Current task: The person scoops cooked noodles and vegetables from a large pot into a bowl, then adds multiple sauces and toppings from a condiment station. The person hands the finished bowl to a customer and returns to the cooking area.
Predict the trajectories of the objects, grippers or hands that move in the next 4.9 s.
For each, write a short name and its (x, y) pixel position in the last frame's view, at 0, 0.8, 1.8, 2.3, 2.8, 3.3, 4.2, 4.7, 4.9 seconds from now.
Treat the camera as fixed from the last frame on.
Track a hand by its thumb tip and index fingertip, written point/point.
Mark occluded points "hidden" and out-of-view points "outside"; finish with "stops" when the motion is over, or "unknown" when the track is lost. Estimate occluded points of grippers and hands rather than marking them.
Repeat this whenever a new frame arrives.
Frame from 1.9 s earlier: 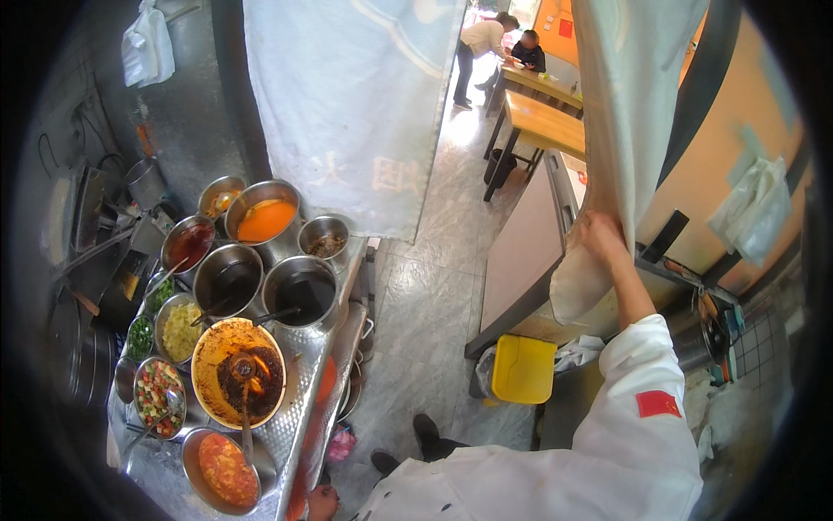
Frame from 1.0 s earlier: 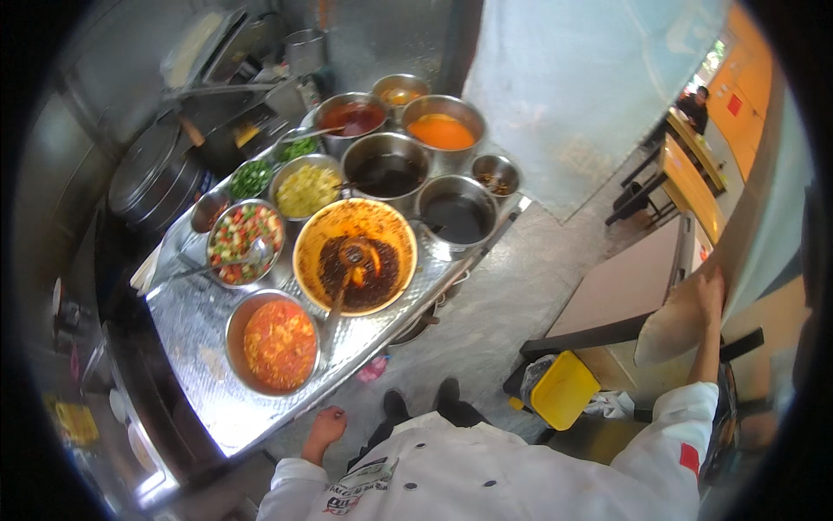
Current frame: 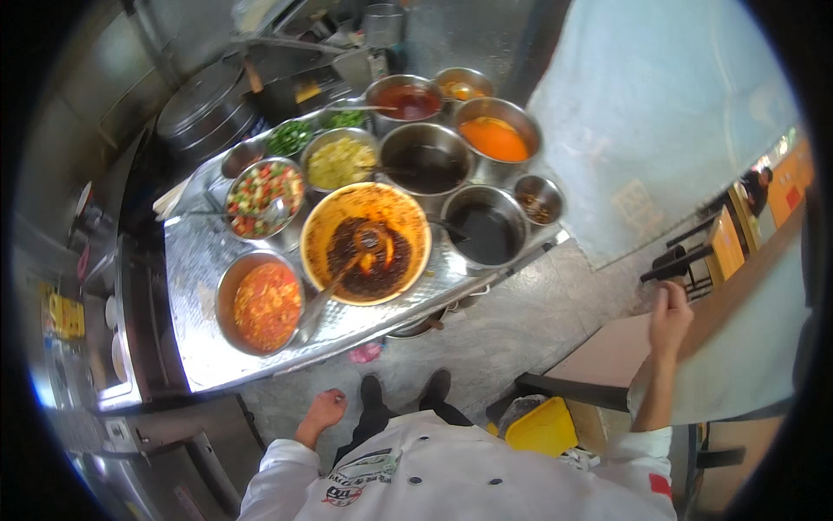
white cloth door curtain panel: (742, 319) (705, 297) (775, 279) (792, 312) hidden (792, 302) (643, 500) stops
small steel serving ladle: (338, 280) (371, 267) (397, 280) (397, 280) (397, 280) (397, 280) (383, 275) (320, 300) (298, 314)
orange-rimmed bowl of noodles with toppings: hidden hidden hidden hidden (690, 291) (661, 299) (247, 352) (265, 347) (271, 347)
left hand: (344, 401)/(343, 399) (308, 412)/(308, 411) (448, 416)/(465, 398) (562, 355)/(568, 334) (635, 290)/(623, 286) (636, 307)/(645, 285) (227, 387)/(238, 329) (242, 381)/(252, 325) (247, 381)/(259, 325)
right hand: (664, 289)/(665, 277) (371, 301)/(380, 298) (658, 310)/(657, 308) (714, 373)/(714, 375) (742, 373)/(746, 371) (735, 368)/(735, 370) (407, 305)/(400, 279) (475, 325)/(441, 305) (442, 336)/(410, 314)

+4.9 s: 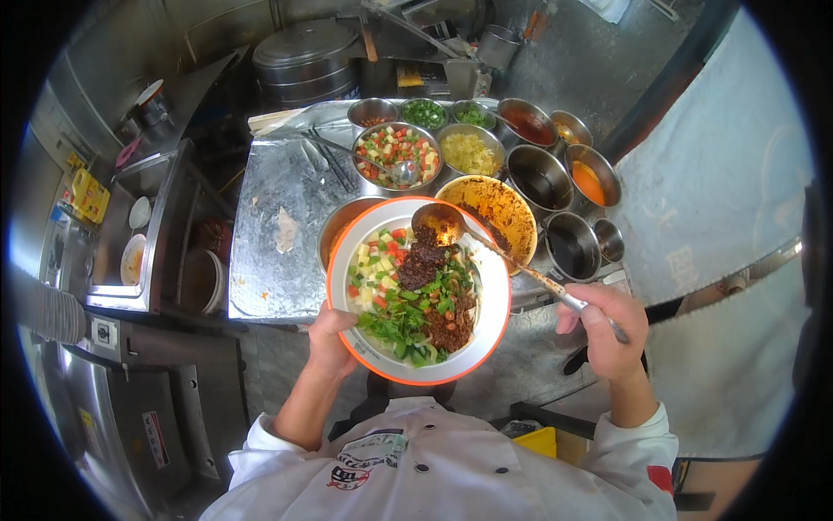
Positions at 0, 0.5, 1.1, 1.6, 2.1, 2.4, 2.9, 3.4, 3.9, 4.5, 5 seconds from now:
small steel serving ladle: (510, 262) (501, 267) (517, 271) (520, 249) (508, 260) (524, 276) (523, 273) (532, 266) (462, 257) (458, 269) (515, 257)
orange-rimmed bowl of noodles with toppings: (418, 290) (413, 290) (436, 286) (440, 284) (420, 288) (408, 286) (404, 283) (396, 279) (388, 275) (397, 268) (416, 263)
left hand: (352, 320)/(372, 270) (356, 320)/(375, 269) (373, 314)/(388, 266) (374, 314)/(393, 267) (334, 327)/(352, 277) (309, 331)/(331, 273) (316, 319)/(335, 273) (348, 321)/(356, 259) (352, 323)/(359, 254) (367, 317)/(375, 241) (364, 304)/(376, 251)
right hand: (584, 309)/(570, 288) (586, 301)/(564, 287) (597, 282)/(571, 283) (620, 261)/(594, 260) (539, 316)/(540, 298) (521, 327)/(528, 308) (548, 315)/(551, 297) (652, 259)/(621, 266) (585, 216)/(558, 242) (568, 253)/(537, 270) (636, 259)/(604, 262)

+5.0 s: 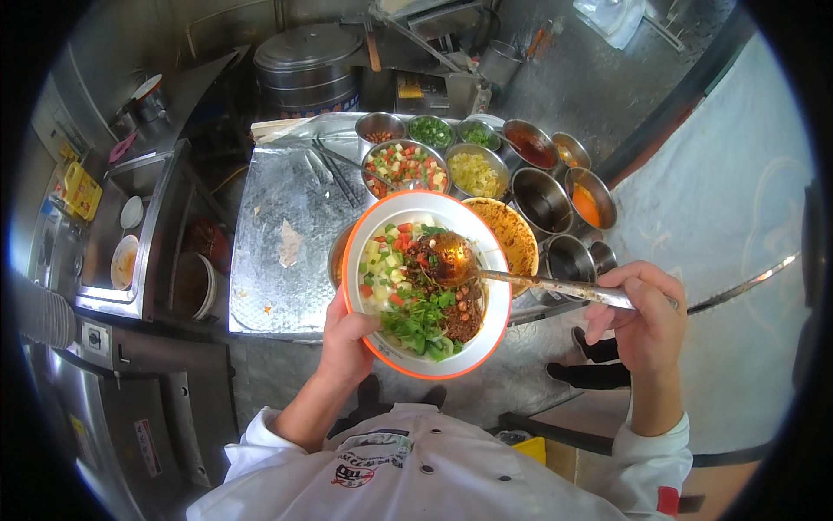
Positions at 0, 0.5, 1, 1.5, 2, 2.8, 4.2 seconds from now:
white cloth door curtain panel: (742, 365) (742, 365) (742, 365) (742, 365) (742, 365) (742, 365) (761, 360)
small steel serving ladle: (527, 280) (552, 254) (534, 255) (539, 249) (549, 258) (535, 272) (521, 299)
orange-rimmed bowl of noodles with toppings: (427, 284) (430, 281) (433, 286) (440, 284) (445, 280) (437, 271) (669, 316)
left hand: (372, 322)/(381, 269) (367, 319)/(384, 265) (378, 322)/(389, 265) (382, 316)/(397, 267) (392, 311)/(404, 263) (364, 303)/(382, 256) (656, 305)/(653, 300)
right hand: (635, 281)/(605, 284) (649, 269)/(621, 267) (600, 287)/(579, 279) (623, 257)/(598, 255) (609, 285)/(589, 280) (556, 283)/(549, 277) (706, 409)/(710, 411)

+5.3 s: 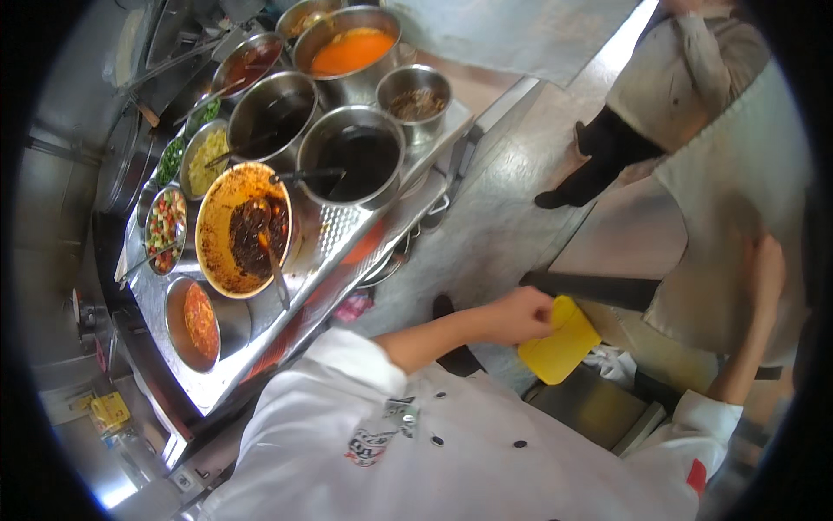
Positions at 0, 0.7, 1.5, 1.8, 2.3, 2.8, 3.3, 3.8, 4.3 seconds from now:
large steel stockpot: (388, 264) (388, 264) (400, 252) (402, 250) (402, 250) (402, 250) (409, 245) (417, 258) (432, 275)
round steel pot lid: hidden (393, 250) (393, 250) (393, 250) (393, 250) (393, 250) (393, 250) (407, 245) (424, 262)
long ladle with wooden handle: hidden (394, 270) (394, 270) (394, 270) (394, 270) (394, 270) (394, 270) (413, 299) (434, 321)
left hand: (549, 329)/(538, 328) (311, 440)/(317, 443) (346, 333)/(327, 325) (337, 288)/(332, 286) (306, 302)/(308, 296) (305, 301)/(308, 296) (343, 324)/(343, 321) (370, 309)/(370, 303) (413, 275)/(418, 253)
right hand: (749, 238)/(759, 224) (425, 239)/(425, 235) (430, 247)/(426, 251) (412, 286)/(415, 281) (336, 304)/(345, 292) (435, 261)/(432, 260) (434, 253)/(430, 257) (451, 286)/(449, 290) (468, 302)/(465, 305)

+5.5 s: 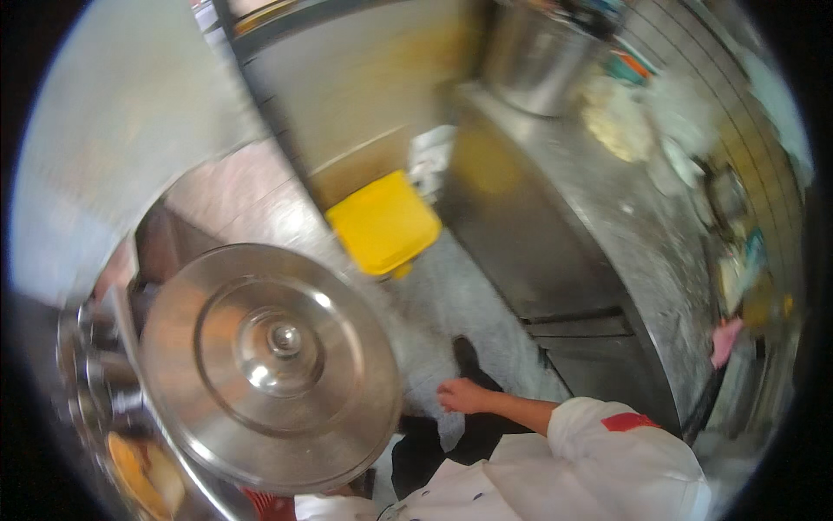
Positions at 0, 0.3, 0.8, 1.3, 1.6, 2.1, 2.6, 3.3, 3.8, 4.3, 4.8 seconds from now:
small steel serving ladle: hidden hidden hidden hidden (157, 465) (157, 465) (204, 482) (355, 504) (376, 497) (382, 490) (386, 487)
yellow enamel chili oil bowl: (143, 475) (143, 475) (143, 475) (143, 475) (143, 475) (147, 485) (175, 492) (333, 514) (356, 509) (365, 501) (371, 499)
round steel pot lid: (273, 362) (622, 211) (637, 222) (663, 227) (663, 227) hidden hidden hidden hidden hidden hidden
long ladle with wooden handle: hidden hidden hidden (327, 389) (327, 389) (327, 389) (327, 389) (311, 395) (308, 376) (301, 365) (312, 367)
left hand: (287, 322)/(283, 288) (532, 256)/(530, 215) (628, 242)/(628, 229) (365, 272)/(364, 266) (192, 498)/(197, 492) (184, 499)/(182, 497) outside outside (411, 520)/(401, 520) (416, 514)/(408, 513) (423, 509)/(413, 509)
right hand: (444, 396)/(445, 396) (501, 386)/(499, 385) (522, 379)/(520, 378) (505, 366)/(503, 366) (461, 361)/(462, 361) (405, 360)/(411, 360) (374, 352)/(381, 352) (334, 366)/(340, 370) (346, 335)/(335, 330) (322, 330)/(310, 325) (355, 329)/(346, 327)

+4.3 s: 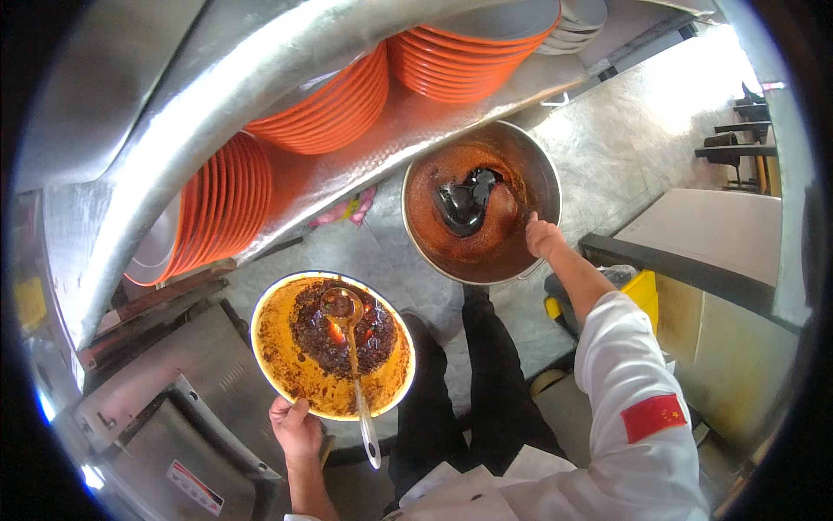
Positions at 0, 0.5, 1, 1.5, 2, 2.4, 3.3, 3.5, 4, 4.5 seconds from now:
yellow enamel chili oil bowl: (333, 345) (333, 349) (330, 352) (331, 353) (330, 352) (331, 347) (347, 342) (346, 340) (351, 336) (352, 332)
long ladle with wooden handle: (518, 215) (507, 226) (480, 256) (443, 258) (444, 250) (455, 283) (473, 354) (469, 356) (479, 371) (432, 476)
left hand: (304, 401)/(303, 390) (309, 404)/(309, 392) (311, 407)/(310, 396) (310, 404)/(310, 394) (308, 401)/(308, 390) (306, 390)/(309, 377) (310, 365)/(313, 357) (308, 363)/(311, 355) (311, 356)/(315, 349) (323, 345)/(328, 338)
right hand: (535, 234)/(536, 214) (533, 278)/(527, 258) (505, 295)/(505, 289) (454, 278)/(454, 277) (468, 279)/(462, 260) (499, 320)/(485, 289) (505, 390)/(501, 351) (502, 389)/(497, 353) (512, 399)/(508, 363) outside/(502, 479)

